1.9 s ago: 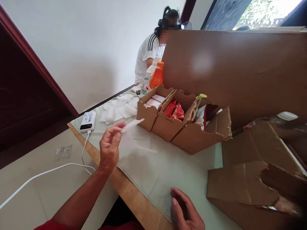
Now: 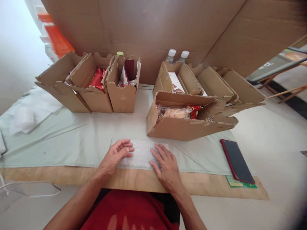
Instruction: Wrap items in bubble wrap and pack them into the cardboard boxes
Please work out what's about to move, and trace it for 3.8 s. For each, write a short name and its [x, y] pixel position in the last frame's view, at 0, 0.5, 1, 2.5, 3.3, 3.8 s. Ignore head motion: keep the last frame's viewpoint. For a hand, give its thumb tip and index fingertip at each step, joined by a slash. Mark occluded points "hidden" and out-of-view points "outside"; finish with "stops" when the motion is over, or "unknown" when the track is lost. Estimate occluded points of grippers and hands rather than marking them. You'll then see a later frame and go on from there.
short bubble wrap sheet: [141, 155] [143, 152] [144, 155] [130, 144] [127, 144] [126, 141]
left hand: [131, 146]/[130, 141] [139, 160]/[148, 151] [124, 151]/[121, 142] [121, 159]/[124, 150] [118, 159]/[124, 154] [119, 146]/[122, 139]
right hand: [152, 160]/[150, 150] [147, 159]/[142, 149] [165, 148]/[165, 142] [145, 165]/[146, 154] [135, 157]/[130, 154] [134, 154]/[127, 149]

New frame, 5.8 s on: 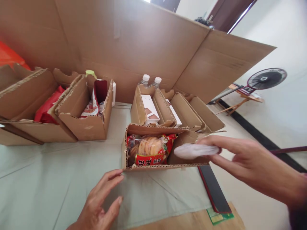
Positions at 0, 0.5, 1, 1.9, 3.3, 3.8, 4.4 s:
short bubble wrap sheet: [196, 151] [169, 162] [170, 159] hidden hidden hidden hidden
cardboard box with cookie bag: [162, 148] [162, 148] [162, 148] [149, 167] [138, 178] [138, 161] [123, 132]
left hand: [117, 193]/[124, 178] [118, 183]/[122, 172] [117, 187]/[113, 159] [85, 200]/[91, 149] [100, 174]/[90, 153] [121, 169]/[114, 146] [99, 157]/[103, 146]
right hand: [201, 151]/[200, 149] [176, 153]/[177, 160] [211, 167]/[212, 156] [184, 200]/[178, 176] [163, 201]/[166, 183] [148, 186]/[149, 179] [133, 158]/[135, 164]

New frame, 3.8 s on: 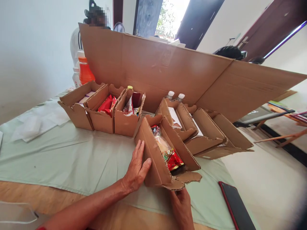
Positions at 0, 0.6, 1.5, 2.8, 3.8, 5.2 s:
cardboard box with cookie bag: [162, 155] [152, 132] [152, 118] stops
left hand: [148, 158]/[144, 142] [133, 146]/[135, 140] [143, 148]/[146, 143] [140, 150]/[143, 147] [138, 147]/[138, 139] [113, 174]/[118, 169]
right hand: [167, 182]/[167, 179] [155, 157]/[155, 163] [157, 151]/[155, 155] [186, 152]/[186, 149] [191, 154]/[189, 154] [132, 120]/[132, 113]

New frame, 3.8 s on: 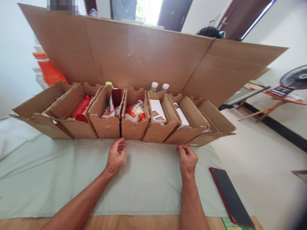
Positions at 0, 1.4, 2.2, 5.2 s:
long bubble wrap strip: outside outside outside [43, 148]
cardboard box with snack pouches: [107, 114] [107, 115] [166, 154] [166, 154]
left hand: [124, 149]/[124, 139] [96, 185]/[103, 178] outside/[81, 218] [29, 171]/[36, 163]
right hand: [179, 145]/[178, 146] [110, 122]/[109, 113] unknown

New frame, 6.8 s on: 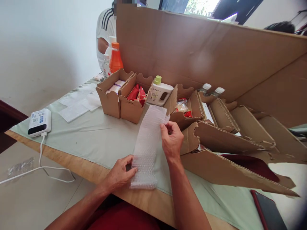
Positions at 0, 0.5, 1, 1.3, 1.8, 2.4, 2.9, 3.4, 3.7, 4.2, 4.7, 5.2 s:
long bubble wrap strip: [147, 147] [142, 148] [141, 150] [140, 150] [141, 148] [143, 147] [143, 146] [142, 145] [143, 143] [144, 149] [143, 149] [141, 152]
left hand: [137, 169]/[141, 163] [131, 167]/[131, 150] [132, 171]/[132, 163] [132, 169]/[131, 164] [132, 171]/[131, 164] [131, 176]/[135, 164] [129, 160]/[128, 166] [126, 159]/[128, 153] [127, 166]/[134, 162] [131, 160]/[135, 159] [132, 164]/[137, 163] [133, 168]/[138, 163]
right hand: [163, 124]/[162, 126] [155, 124]/[155, 123] [147, 143]/[144, 137] [148, 136]/[149, 126] [152, 147]/[151, 138] [150, 174]/[145, 165] [154, 170]/[153, 161] [145, 170]/[141, 163] [146, 166]/[141, 163] [149, 171]/[146, 164] [148, 169]/[145, 162] [146, 170]/[143, 163]

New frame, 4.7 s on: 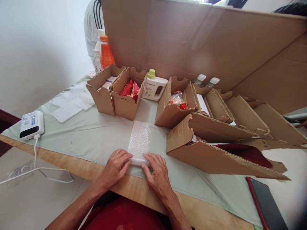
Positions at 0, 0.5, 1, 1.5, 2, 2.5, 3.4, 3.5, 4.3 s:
long bubble wrap strip: [139, 144] [137, 148] [137, 148] [141, 148] [143, 148] [143, 150] [141, 150] [139, 148] [142, 158]
left hand: [129, 160]/[133, 158] [130, 164]/[134, 158] [129, 161]/[133, 152] [133, 152]/[136, 146] [130, 155]/[135, 146] [131, 156]/[138, 148] [132, 151]/[135, 145] [132, 151]/[133, 143] [143, 163]/[145, 153]
right hand: [144, 164]/[141, 157] [143, 164]/[140, 158] [144, 161]/[140, 157] [144, 163]/[142, 154] [146, 161]/[150, 146] [146, 166]/[147, 148] [145, 161]/[141, 152] [145, 159]/[141, 150] [145, 167]/[146, 157]

